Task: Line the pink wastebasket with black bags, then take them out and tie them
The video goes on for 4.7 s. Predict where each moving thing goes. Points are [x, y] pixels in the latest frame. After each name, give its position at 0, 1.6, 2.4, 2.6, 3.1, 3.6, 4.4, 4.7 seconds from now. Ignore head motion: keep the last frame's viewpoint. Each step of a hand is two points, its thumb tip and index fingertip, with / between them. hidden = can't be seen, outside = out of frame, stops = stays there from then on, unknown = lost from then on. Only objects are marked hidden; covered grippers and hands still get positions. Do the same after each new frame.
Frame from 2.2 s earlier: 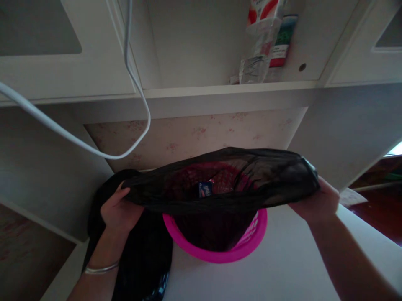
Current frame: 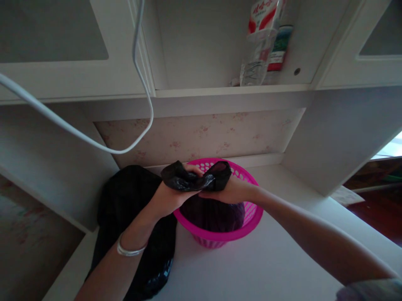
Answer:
black trash bag with rubbish inside: [210, 199] hidden [220, 240] [210, 238] [208, 232] [212, 225] [203, 227] [197, 228]
pink plastic wastebasket: [217, 213] [214, 199] [211, 164] stops
left hand: [201, 188]/[201, 177] [198, 197]/[196, 195] [179, 258]/[191, 193] [195, 213]/[191, 199] [151, 178]/[147, 177] [124, 169]/[122, 168] [134, 184]/[134, 182] [129, 192]/[122, 181]

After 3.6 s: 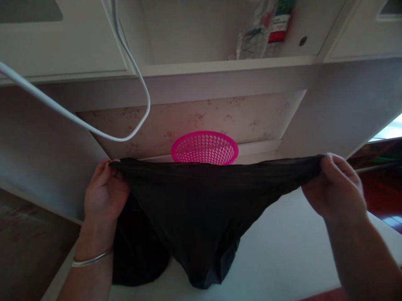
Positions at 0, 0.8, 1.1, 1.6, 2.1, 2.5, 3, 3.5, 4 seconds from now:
black trash bag with rubbish inside: [207, 216] [198, 218] [193, 218] [204, 236] [193, 226] [197, 223] [211, 246] [214, 253] [214, 242]
left hand: [111, 163]/[108, 161] [123, 177]/[124, 175] [116, 187]/[108, 176] [109, 213]/[105, 208] [73, 197]/[85, 186] [143, 220]/[151, 196] [171, 193]/[174, 208] [198, 203]/[199, 190] [221, 267]/[225, 230]
right hand: [320, 156]/[325, 156] [306, 174]/[301, 170] [325, 184]/[329, 185] [190, 203]/[184, 185] unknown

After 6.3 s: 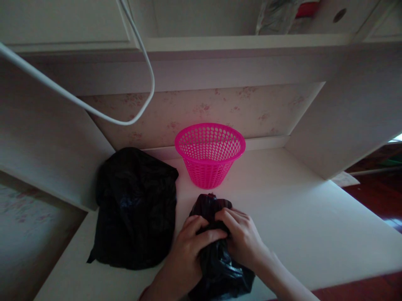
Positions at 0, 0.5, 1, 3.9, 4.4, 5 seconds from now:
black trash bag with rubbish inside: [219, 251] [222, 248] [229, 241] [288, 196] stops
pink plastic wastebasket: [210, 155] [210, 155] [210, 155] [210, 155] [210, 156] [226, 176]
left hand: [215, 248]/[230, 237] [220, 257]/[231, 246] [213, 249]/[231, 249] [196, 233]/[198, 239] [195, 243]/[196, 249] [170, 225]/[168, 215]
right hand: [224, 228]/[216, 227] [230, 246]/[219, 228] [235, 191]/[234, 187] [260, 192]/[275, 169] [219, 168]/[219, 162] [244, 234]/[243, 226]

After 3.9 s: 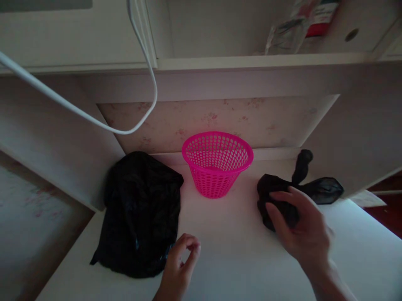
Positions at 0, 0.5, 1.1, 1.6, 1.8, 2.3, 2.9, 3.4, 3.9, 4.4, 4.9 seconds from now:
empty black trash bag: [140, 215] [140, 215] [138, 212] [155, 235] [151, 240] [144, 250] [155, 218] [157, 209] [146, 114] [214, 153] [216, 158]
pink plastic wastebasket: [217, 164] [216, 165] [231, 187] stops
left hand: [199, 245]/[200, 252] [196, 256]/[198, 263] [172, 234]/[170, 222] [151, 232]/[150, 231] [123, 208]/[111, 207] [144, 240]/[150, 234] [164, 225]/[155, 202] [153, 217]/[148, 203] unknown
right hand: [268, 207]/[284, 184] [225, 179]/[225, 172] [249, 252]/[248, 243] [190, 223]/[193, 215] [179, 222]/[185, 208] [141, 251]/[138, 249] [181, 216]/[172, 217] [249, 146]/[247, 133] [194, 144]/[176, 129] [244, 176]/[240, 177] [260, 125]/[251, 133]

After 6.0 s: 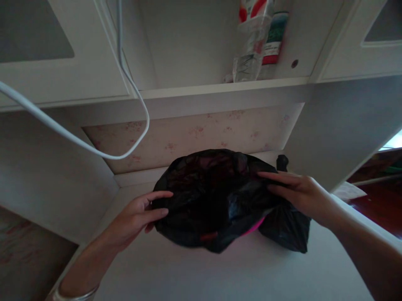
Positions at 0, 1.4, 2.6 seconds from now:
empty black trash bag: [214, 199] [196, 241] [198, 235]
pink plastic wastebasket: [251, 228] [181, 177] hidden
left hand: [170, 207]/[171, 192] [139, 200]/[147, 204] [157, 204]/[153, 210]
right hand: [265, 184]/[254, 173] [235, 183]/[233, 180] [225, 192]/[222, 187]

